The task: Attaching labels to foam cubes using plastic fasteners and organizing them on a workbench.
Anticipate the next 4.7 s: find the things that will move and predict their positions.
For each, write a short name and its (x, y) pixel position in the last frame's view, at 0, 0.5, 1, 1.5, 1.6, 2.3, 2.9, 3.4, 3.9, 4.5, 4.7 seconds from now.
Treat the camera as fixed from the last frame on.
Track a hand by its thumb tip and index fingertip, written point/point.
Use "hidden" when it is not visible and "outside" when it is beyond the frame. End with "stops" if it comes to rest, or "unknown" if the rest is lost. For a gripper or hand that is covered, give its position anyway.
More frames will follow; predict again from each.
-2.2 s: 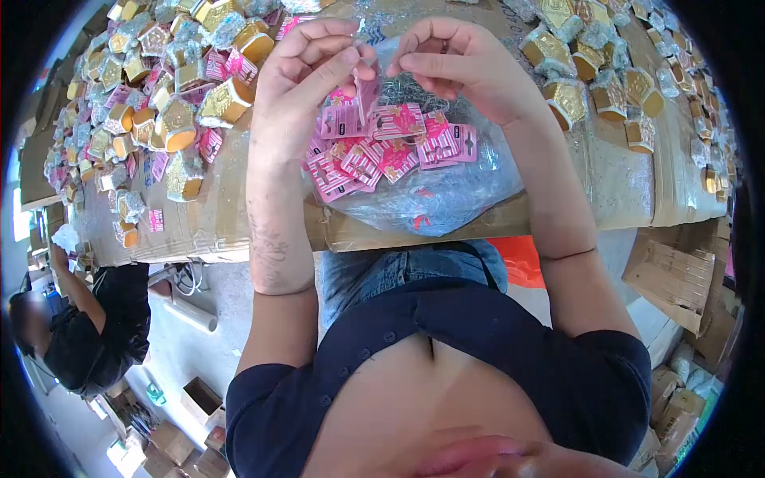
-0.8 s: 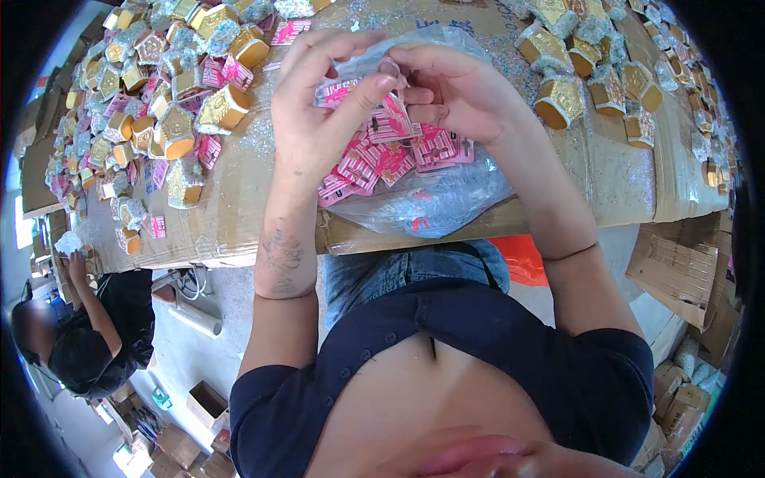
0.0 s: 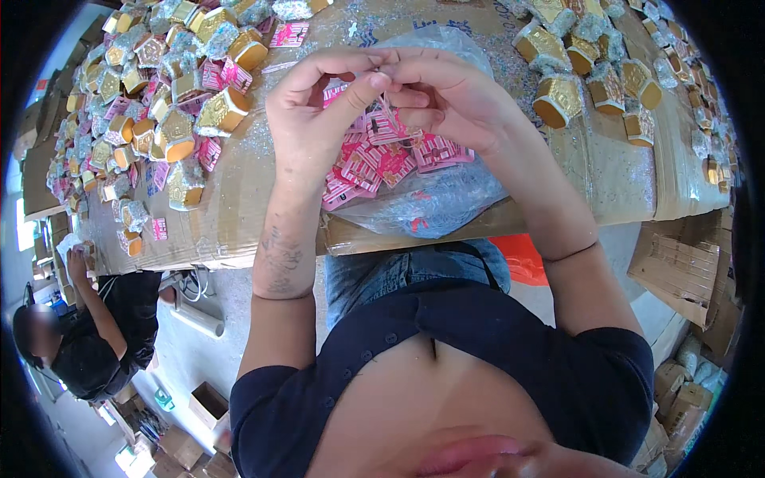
pink label tag with loop: (388, 116) (364, 94) (353, 94) (371, 97) (375, 97) (339, 100) (342, 98) (371, 97) (348, 100) (257, 98) (257, 98)
gold glitter foam house: hidden hidden outside (382, 5) (388, 8) (394, 12) (368, 11) (389, 17) (312, 23) (201, 120) (201, 120)
left hand: (381, 83)/(370, 61) (339, 62)/(335, 57) (322, 50)/(325, 44) (355, 60)/(358, 52) (360, 62)/(360, 53) (368, 67)/(364, 60) (367, 71)/(368, 66) (388, 74)/(358, 73) (304, 41)/(285, 20) (382, 118)/(369, 110) (367, 112)/(362, 106)
right hand: (387, 67)/(375, 72) (387, 56)/(375, 57) outside outside outside outside outside outside outside (417, 84)/(416, 78) (415, 75)/(416, 70)

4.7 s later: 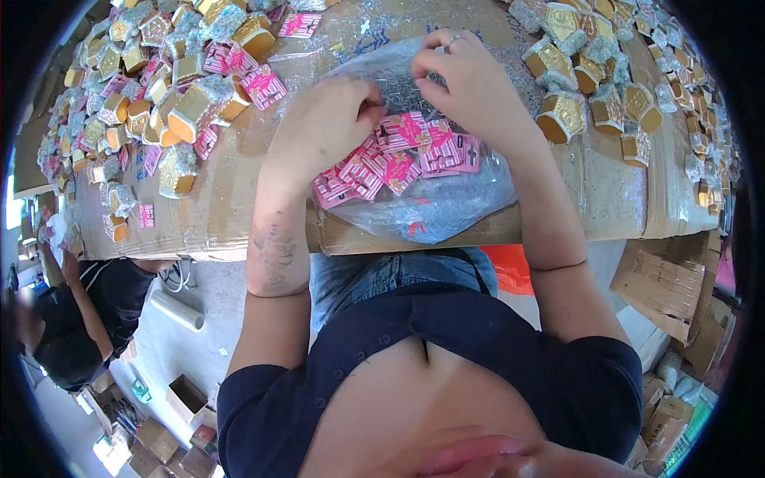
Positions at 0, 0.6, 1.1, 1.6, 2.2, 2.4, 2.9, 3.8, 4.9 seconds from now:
pink label tag with loop: hidden (379, 49) (393, 37) (398, 100) (402, 94) (401, 91) (435, 51) (440, 44) (431, 70)
left hand: (374, 111)/(369, 105) (375, 65)/(386, 60) (393, 80)/(394, 71) (393, 82)/(393, 73) (391, 87)/(389, 72) (387, 74)/(369, 28) outside unknown
right hand: (426, 79)/(428, 74) (443, 49)/(441, 48) (445, 46)/(438, 42) (440, 46)/(427, 38) (409, 73)/(403, 65) (414, 61)/(405, 69) (448, 23)/(441, 32) (452, 19)/(447, 26) (451, 38)/(418, 36)

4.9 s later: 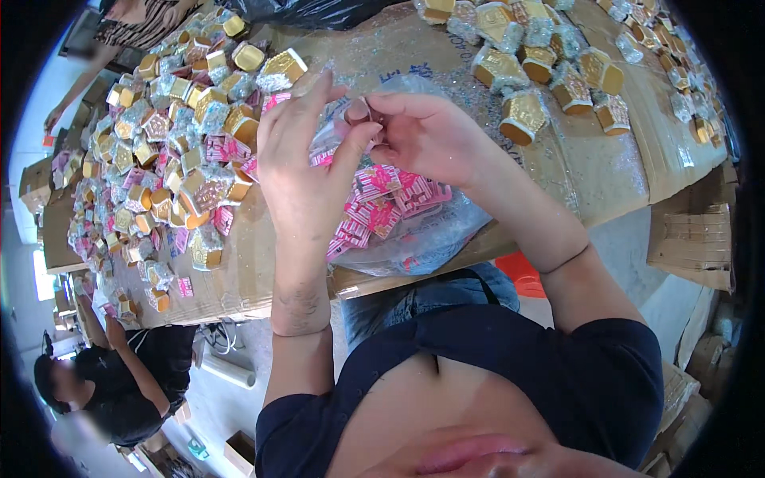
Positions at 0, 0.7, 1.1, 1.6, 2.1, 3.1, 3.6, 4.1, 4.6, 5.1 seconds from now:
pink label tag with loop: (371, 129) (375, 137) (369, 142) (348, 154) (366, 124) (379, 162) (392, 178) (378, 216) (368, 189) (367, 178)
gold glitter foam house: hidden hidden hidden hidden hidden (487, 37) (487, 37) (487, 37) (487, 37) (478, 23)
left hand: (367, 130)/(331, 75) (371, 126)/(357, 89) (359, 124)/(355, 111) (329, 108)/(344, 96) (343, 106)/(358, 96) (373, 126)/(384, 128) (370, 124)/(378, 123) (365, 157)/(382, 147) (350, 131)/(359, 117) (341, 119)/(349, 103)
right hand: (378, 95)/(351, 104) (383, 98)/(361, 103) (372, 114)/(360, 113) (368, 110)/(361, 103) (378, 107)/(380, 95) (369, 112)/(373, 110) (376, 116)/(383, 112) (382, 149)/(380, 141) (491, 27)/outside (485, 33)/(499, 12)

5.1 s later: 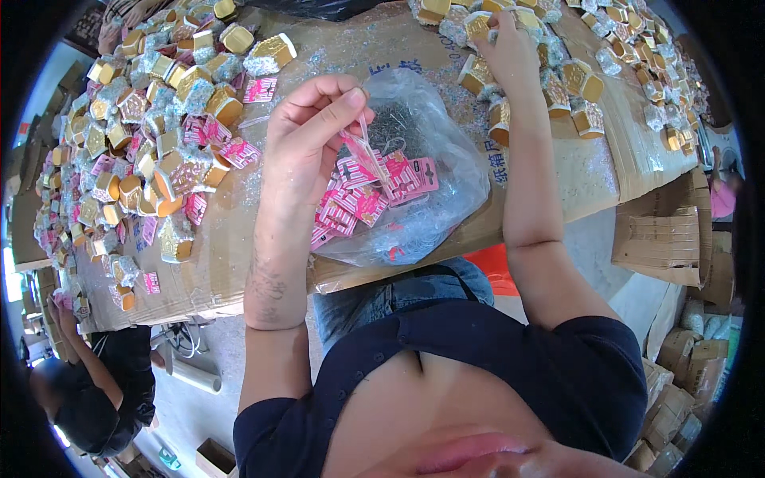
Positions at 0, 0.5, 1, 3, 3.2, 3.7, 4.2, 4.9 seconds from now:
pink label tag with loop: (368, 159) (359, 130) (325, 134) (265, 144) hidden hidden hidden hidden
gold glitter foam house: (480, 26) (385, 42) (347, 67) (214, 100) (208, 117) (245, 134) stops
pink label tag with loop: hidden hidden hidden (309, 159) (309, 159) (309, 159) (319, 152) (308, 142)
left hand: (348, 98)/(356, 84) (353, 96)/(350, 83) (359, 102)/(353, 92) (274, 73)/(221, 63) (280, 112)/(271, 102) (316, 153)/(308, 131) (331, 142)/(317, 129) (318, 100)/(315, 103)
right hand: (475, 37)/(492, 19) (456, 30)/(414, 18) (432, 51)/(394, 32) (379, 103)/(366, 69) (381, 132)/(372, 118) (377, 116)/(377, 111) (382, 93)/(382, 91) (388, 95)/(390, 88)

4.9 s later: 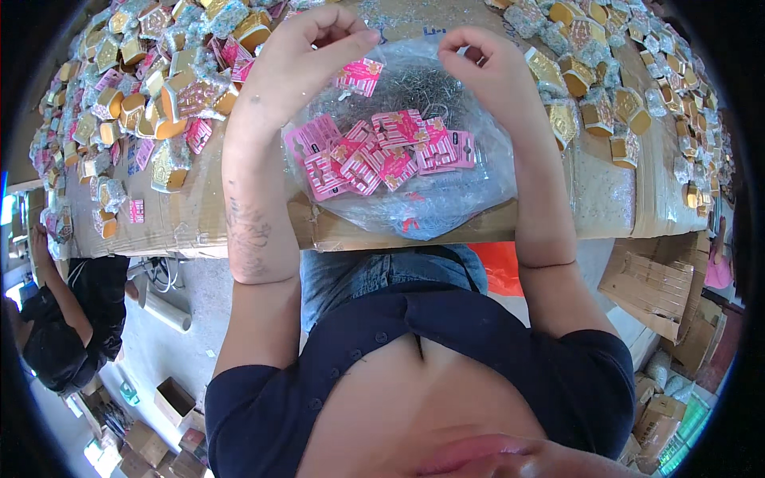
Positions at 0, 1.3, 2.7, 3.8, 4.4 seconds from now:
pink label tag with loop: (359, 76) (394, 63) (411, 81) (373, 122) (424, 124)
left hand: (371, 40)/(364, 44) (404, 30)/(406, 29) (401, 26)/(422, 38) (424, 75)/(435, 64) (442, 65)/(449, 60)
right hand: (445, 58)/(447, 52) (442, 55)/(444, 44) (467, 57)/(465, 43) (450, 56)/(438, 43) (465, 50)/(465, 48)

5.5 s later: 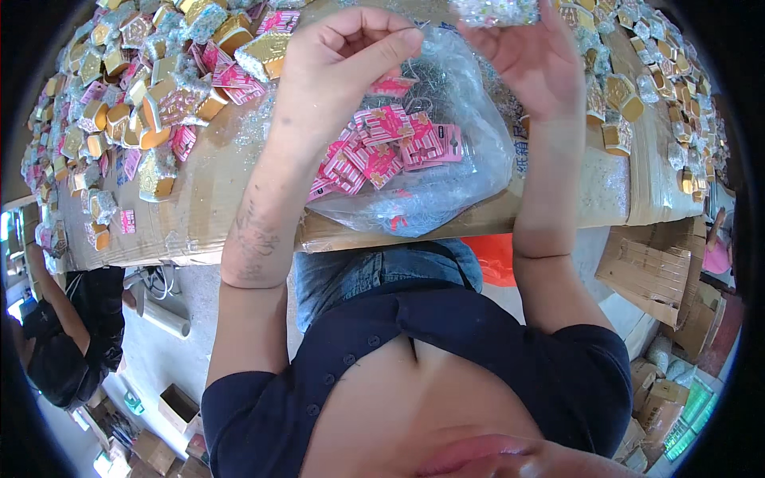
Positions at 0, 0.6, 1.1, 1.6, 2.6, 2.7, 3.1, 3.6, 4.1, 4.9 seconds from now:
pink label tag with loop: (391, 85) (344, 61) (369, 54) (378, 64) (397, 87) (400, 90) hidden hidden hidden hidden
gold glitter foam house: (494, 10) (464, 11) (461, 10) (462, 9) (449, 20) (452, 18) (368, 7) (265, 16) stops
pink label tag with loop: hidden hidden hidden (378, 125) (378, 125) (378, 125) (378, 125) (391, 113) (374, 26) (403, 48)
left hand: (405, 41)/(409, 31) (407, 44)/(399, 40) (388, 44)/(379, 36) unknown
right hand: outside (515, 1)/outside (517, 2)/outside (520, 18)/outside (508, 4)/outside (505, 4)/(442, 1) (414, 79)/(409, 49) (424, 72)/(426, 65) (438, 40)/(432, 41) (476, 16)/(451, 21)

